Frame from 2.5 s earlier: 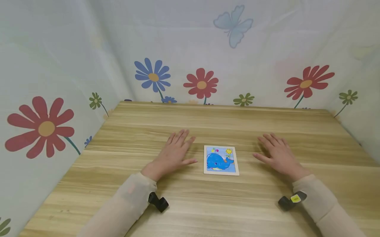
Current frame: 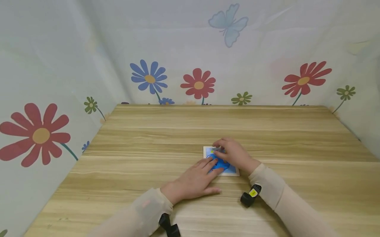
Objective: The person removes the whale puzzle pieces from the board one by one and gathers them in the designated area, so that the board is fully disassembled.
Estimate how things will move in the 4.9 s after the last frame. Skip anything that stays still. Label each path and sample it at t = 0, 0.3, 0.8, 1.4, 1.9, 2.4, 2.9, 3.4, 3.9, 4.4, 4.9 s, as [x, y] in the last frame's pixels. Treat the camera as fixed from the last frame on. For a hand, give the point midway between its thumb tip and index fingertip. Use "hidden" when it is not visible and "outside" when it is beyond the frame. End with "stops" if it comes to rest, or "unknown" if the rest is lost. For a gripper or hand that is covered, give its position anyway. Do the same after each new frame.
light blue corner puzzle piece: [210, 151] [210, 151] [210, 151] [210, 151] [210, 150] [212, 149] [217, 145] [228, 143] [236, 146] [240, 151] [241, 152]
right hand: [209, 149] [209, 150] [209, 150] [209, 149] [210, 148] [210, 145] [216, 140] [226, 138] [234, 141] [238, 145] [238, 146]

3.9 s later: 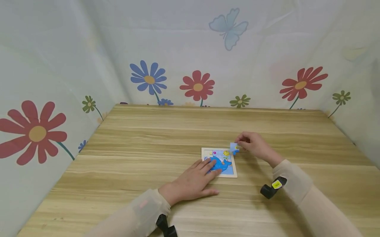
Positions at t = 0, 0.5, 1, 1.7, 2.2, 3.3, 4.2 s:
light blue corner puzzle piece: [235, 147] [239, 152] stops
right hand: [232, 142] [236, 146] [236, 148] [235, 147] [231, 144] [212, 150] [209, 152]

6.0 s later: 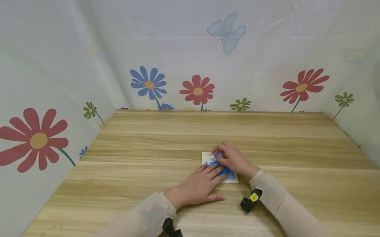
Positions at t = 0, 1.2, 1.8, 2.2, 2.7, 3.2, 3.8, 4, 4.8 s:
puzzle piece with pink spot: [217, 157] [220, 155] [232, 151] [243, 153] [248, 155] [253, 157] [252, 160] stops
right hand: [210, 155] [213, 151] [225, 146] [234, 148] [240, 150] [243, 152] [242, 155] [242, 154] [231, 150]

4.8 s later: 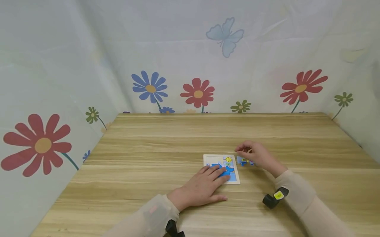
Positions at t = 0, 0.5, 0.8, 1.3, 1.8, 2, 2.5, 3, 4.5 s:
puzzle piece with yellow sun: [229, 160] [229, 160] [229, 160] [229, 160] [230, 159] [230, 159] [230, 157] [231, 159] [247, 153]
right hand: [232, 151] [223, 158] [220, 161] [222, 161] [222, 160] [222, 160] [222, 155] [223, 155] [240, 149]

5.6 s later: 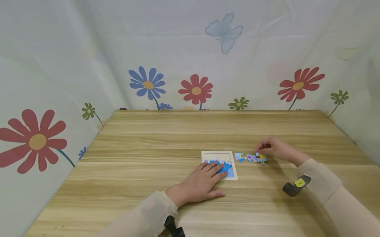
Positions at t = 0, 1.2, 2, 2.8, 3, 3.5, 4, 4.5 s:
right hand: [252, 151] [254, 151] [246, 149] [226, 157] [222, 160] stops

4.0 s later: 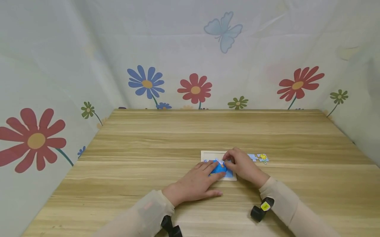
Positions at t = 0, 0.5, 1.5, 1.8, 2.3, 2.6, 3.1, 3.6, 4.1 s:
blue whale tail puzzle piece: [227, 165] [227, 164] [233, 158] [238, 156] [248, 156] [252, 157] [259, 161] [266, 167] [269, 169]
right hand: [220, 161] [220, 159] [226, 151] [231, 149] [240, 149] [244, 150] [250, 154] [257, 159] [259, 162]

